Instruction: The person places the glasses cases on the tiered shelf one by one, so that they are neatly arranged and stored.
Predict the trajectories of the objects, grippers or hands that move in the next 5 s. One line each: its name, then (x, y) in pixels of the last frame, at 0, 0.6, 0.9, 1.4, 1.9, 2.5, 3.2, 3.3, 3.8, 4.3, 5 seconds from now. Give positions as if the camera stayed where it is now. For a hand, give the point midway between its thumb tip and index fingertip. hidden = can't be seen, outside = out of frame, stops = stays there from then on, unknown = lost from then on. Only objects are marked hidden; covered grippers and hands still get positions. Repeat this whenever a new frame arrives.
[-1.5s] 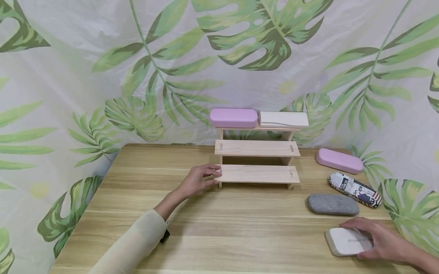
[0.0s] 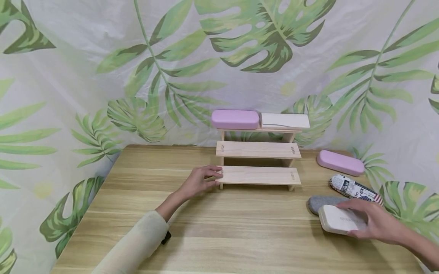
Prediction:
white rounded glasses case with lettering: (346, 221) (339, 207) (336, 202) (333, 198) (326, 193) (315, 185) (303, 178) (301, 176) (293, 171) (288, 165) (278, 159)
right hand: (331, 218) (324, 205) (321, 201) (318, 196) (312, 190) (301, 184) (289, 175) (288, 174) (280, 169) (274, 164) (263, 157)

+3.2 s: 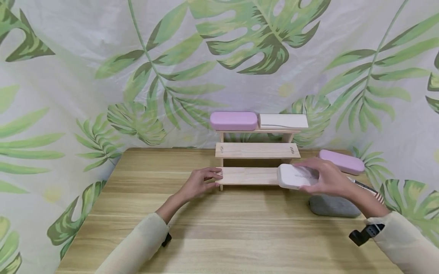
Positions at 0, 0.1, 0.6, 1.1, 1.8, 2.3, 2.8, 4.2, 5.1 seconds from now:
white rounded glasses case with lettering: (302, 178) (300, 177) (292, 171) (287, 165) (276, 160) (268, 157) (260, 152) (242, 146) (236, 148)
right hand: (288, 176) (287, 175) (279, 169) (273, 165) (262, 158) (253, 155) (245, 150) (227, 146) (222, 148)

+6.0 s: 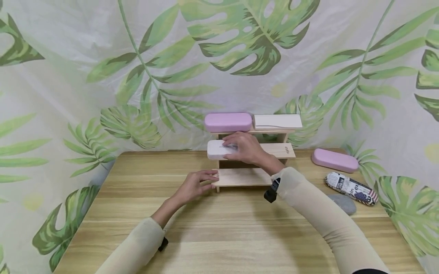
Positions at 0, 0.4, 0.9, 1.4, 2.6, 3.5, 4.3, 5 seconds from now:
right hand: (216, 151) (216, 151) (216, 150) (217, 151) (242, 153) (263, 162) (279, 173) (296, 187)

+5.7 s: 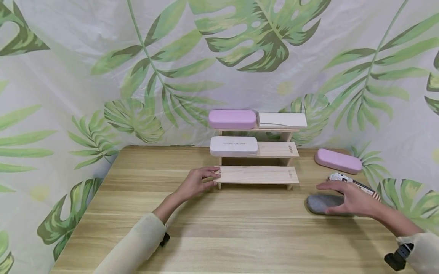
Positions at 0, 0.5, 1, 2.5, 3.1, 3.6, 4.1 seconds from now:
gray felt glasses case: (332, 205) (332, 205) (333, 205) (333, 201) (333, 190) (329, 181) (323, 174)
right hand: (310, 199) (314, 204) (315, 205) (316, 199) (316, 189) (313, 181) (308, 173)

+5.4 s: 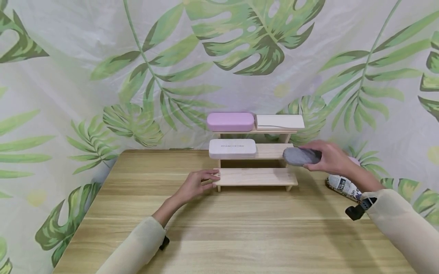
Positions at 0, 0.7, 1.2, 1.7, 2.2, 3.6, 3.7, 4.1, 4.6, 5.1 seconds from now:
gray felt glasses case: (307, 158) (297, 153) (291, 150) (286, 149) stops
right hand: (293, 156) (282, 152) (276, 150) (271, 149) (268, 148) (267, 148) (267, 148) (271, 149) (283, 151) (296, 156)

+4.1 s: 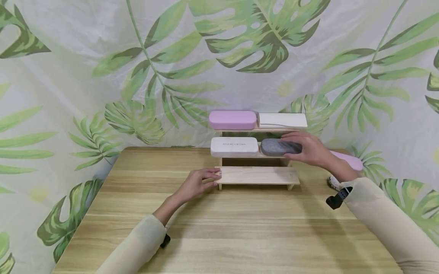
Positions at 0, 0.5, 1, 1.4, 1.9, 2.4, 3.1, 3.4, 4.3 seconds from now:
right hand: (274, 148) (285, 151) (298, 155) (308, 160) (317, 167) (323, 171) (330, 179) (332, 180) (335, 185)

